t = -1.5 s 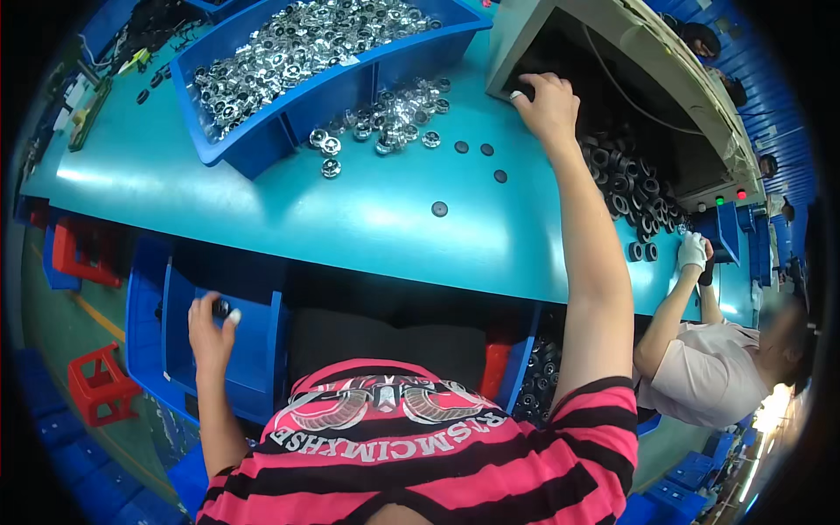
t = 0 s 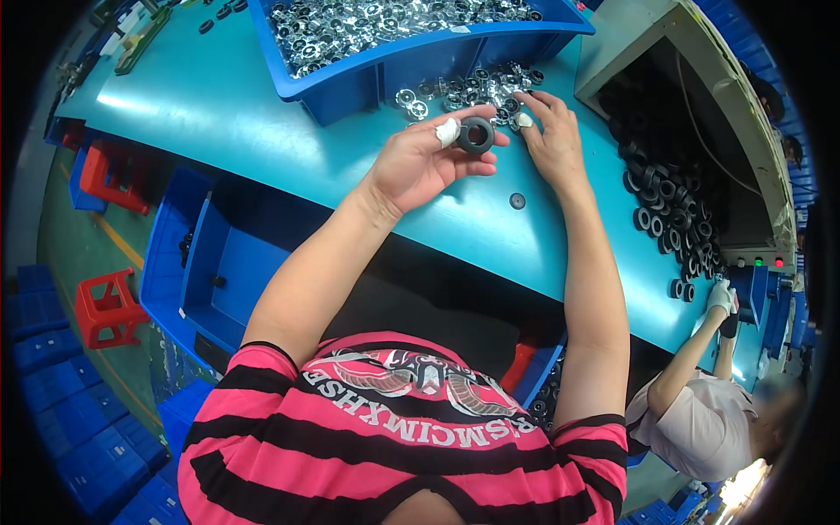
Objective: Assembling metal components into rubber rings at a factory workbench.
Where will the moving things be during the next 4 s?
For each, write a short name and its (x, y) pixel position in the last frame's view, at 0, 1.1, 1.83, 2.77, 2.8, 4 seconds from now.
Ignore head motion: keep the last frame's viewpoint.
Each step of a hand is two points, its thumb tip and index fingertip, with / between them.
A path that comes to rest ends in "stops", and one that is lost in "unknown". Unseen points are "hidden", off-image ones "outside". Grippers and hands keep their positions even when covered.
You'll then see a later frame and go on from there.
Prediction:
black rubber ring: (475, 135) (469, 129) (464, 125) (436, 116) stops
chrome metal hub: (520, 119) (499, 125) (471, 129) (446, 124) (446, 124) hidden
left hand: (453, 117)/(490, 113) (450, 123)/(476, 108) (451, 127)/(470, 111) (443, 121)/(452, 112) (443, 122)/(452, 113) (448, 117)/(452, 102)
right hand: (522, 123)/(521, 98) (502, 141)/(506, 118) (483, 148)/(484, 135) (459, 136)/(455, 122) (458, 135)/(454, 125) (461, 119)/(457, 126)

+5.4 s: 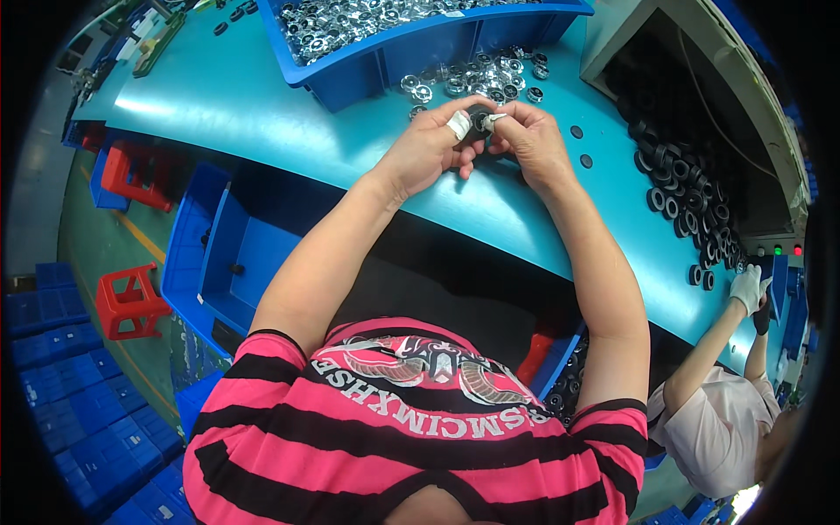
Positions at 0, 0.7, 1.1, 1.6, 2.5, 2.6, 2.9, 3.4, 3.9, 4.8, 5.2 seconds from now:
black rubber ring: (478, 121) (467, 110) (475, 121) (476, 128) (480, 119) (478, 120) (476, 120) (483, 131) (474, 123) (273, 221) (298, 265)
chrome metal hub: (482, 122) (468, 110) (476, 122) (478, 129) (482, 120) (480, 118) (476, 120) (486, 131) (476, 122) (270, 223) (294, 264)
left hand: (472, 116)/(494, 106) (478, 120)/(477, 93) (490, 140)/(488, 106) (467, 120)/(484, 107) (482, 133)/(484, 110) (486, 142)/(483, 105) (483, 144)/(481, 105) (480, 151)/(490, 113) (471, 143)/(478, 108) (286, 234)/(269, 209) (278, 253)/(266, 228)
right hand: (488, 122)/(485, 121) (494, 114)/(480, 104) (487, 125)/(480, 111) (486, 131)/(479, 118) (494, 126)/(487, 100) (497, 121)/(486, 99) (497, 122)/(483, 99) (496, 131)/(485, 106) (504, 120)/(485, 109) (616, 98)/(621, 87) (611, 101)/(622, 87)

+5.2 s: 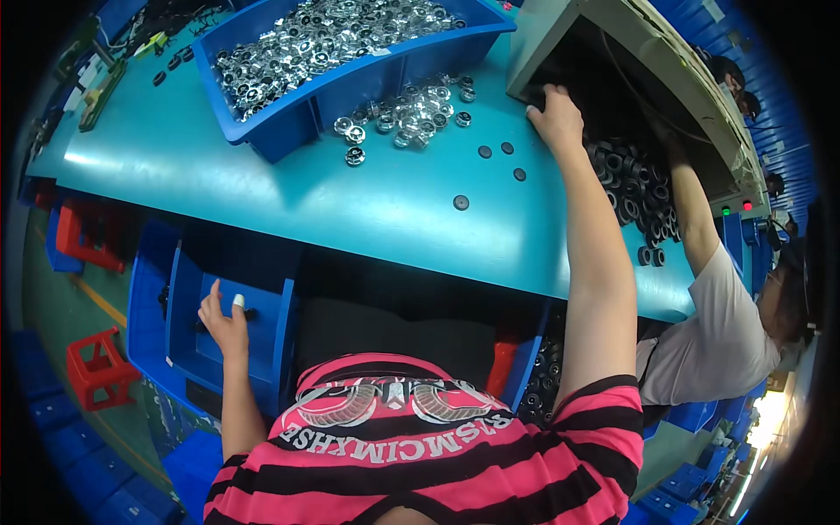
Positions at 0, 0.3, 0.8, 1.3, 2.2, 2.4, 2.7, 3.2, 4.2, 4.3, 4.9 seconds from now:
black rubber ring: (537, 98) (443, 131) (386, 166) (382, 170) (378, 168) (382, 171) (388, 182) (380, 176) (377, 174) (373, 177) (383, 171)
chrome metal hub: (462, 119) (461, 119) (460, 118) (444, 132) (428, 147) (418, 158) (408, 171) (398, 174) (390, 172) (387, 174) (390, 168)
left hand: (235, 306)/(220, 283) (332, 218)/(339, 189) (374, 152)/(405, 137) (371, 153)/(403, 141) (387, 161)/(392, 146) (385, 162)/(394, 143) (390, 169)/(395, 146) (399, 172)/(405, 152) (387, 162)/(400, 153) (388, 165)/(399, 155) (396, 182)/(397, 142)
right hand: (532, 109)/(543, 93) (452, 153)/(466, 101) (463, 130)/(461, 103) (441, 147)/(444, 123) (424, 169)/(423, 145) (416, 175)/(418, 145) (411, 181)/(412, 153) (408, 181)/(405, 158) (400, 183)/(398, 168) (397, 188)/(395, 170) (410, 172)/(399, 155)

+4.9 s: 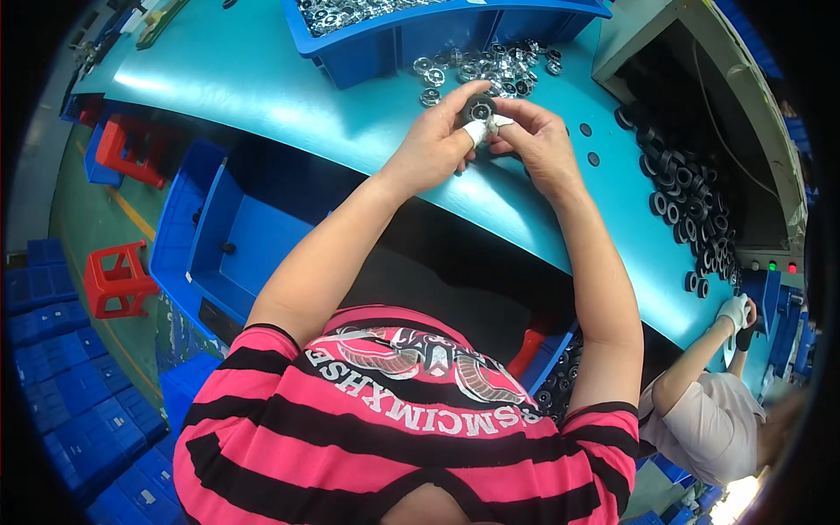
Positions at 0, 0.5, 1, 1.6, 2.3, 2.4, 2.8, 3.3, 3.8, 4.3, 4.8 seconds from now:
black rubber ring: (479, 110) (487, 123) (492, 126) (486, 122) (484, 119) (484, 119) (283, 209) (239, 234) stops
chrome metal hub: (480, 113) (491, 123) (495, 127) (489, 122) (484, 119) (486, 119) (284, 209) (239, 234) stops
chrome metal hub: hidden hidden hidden hidden hidden hidden hidden hidden hidden (536, 61) (557, 86)
left hand: (480, 131)/(488, 91) (485, 142)/(499, 104) (490, 146)/(509, 109) (487, 142)/(498, 108) (488, 138)/(495, 105) (492, 140)/(494, 106) (292, 232)/(285, 203) (364, 218)/(373, 194) (496, 98)/(526, 104) (481, 97)/(522, 100) (508, 134)/(514, 102)
right hand: (496, 125)/(487, 106) (497, 125)/(488, 117) (502, 128)/(490, 116) (509, 130)/(491, 115) (516, 122)/(496, 110) (516, 124)/(496, 112) (614, 98)/(614, 88) (627, 93)/(634, 72) (531, 148)/(530, 126) (540, 65)/(535, 45) (548, 97)/(546, 76)

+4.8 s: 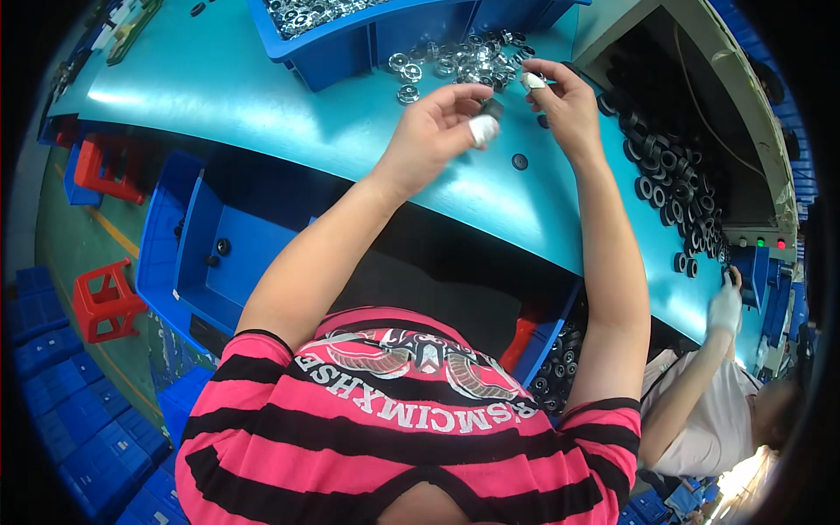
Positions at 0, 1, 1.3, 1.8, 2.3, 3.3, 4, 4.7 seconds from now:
black rubber ring: (490, 112) (472, 104) (471, 105) (472, 110) (466, 112) (463, 117) (475, 126) (488, 127)
chrome metal hub: (535, 76) (508, 103) (500, 109) (485, 115) (472, 119) (469, 124) (479, 128) (482, 127)
left hand: (489, 128)/(493, 95) (453, 98)/(476, 94) (438, 91)/(472, 97) (464, 108)/(483, 97) (466, 112)/(474, 98) (471, 116)/(479, 104) (478, 136)/(487, 103) (476, 144)/(486, 105)
right hand: (527, 88)/(524, 67) (505, 121)/(502, 86) (493, 127)/(495, 92) (481, 129)/(487, 103) (480, 129)/(484, 98) (482, 137)/(477, 119) (488, 133)/(479, 121) (487, 125)/(484, 119)

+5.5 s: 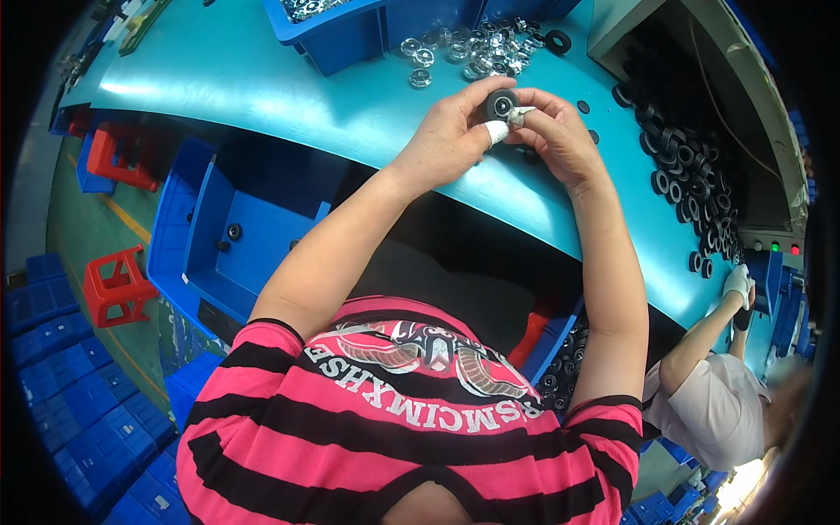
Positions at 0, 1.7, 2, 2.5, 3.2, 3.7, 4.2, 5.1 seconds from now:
black rubber ring: (501, 106) (494, 109) (492, 115) (494, 97) (207, 271) stops
chrome metal hub: (503, 106) (497, 108) (492, 115) (496, 98) (207, 271) stops
black rubber ring: (556, 42) (556, 42) (556, 42) (556, 42) (564, 42) (481, 104) (463, 94) (443, 86)
left hand: (499, 129)/(513, 85) (504, 133)/(489, 94) (496, 137)/(484, 101) (472, 138)/(460, 94) (345, 160)/(346, 124) (492, 135)/(483, 78) (479, 114)/(467, 81) (413, 69)/(464, 74)
right hand: (513, 113)/(499, 102) (510, 100)/(497, 90) (507, 108)/(492, 98) (522, 114)/(508, 82) (571, 52)/(578, 31) (509, 106)/(491, 75) (501, 94)/(502, 65) (485, 99)/(489, 73)

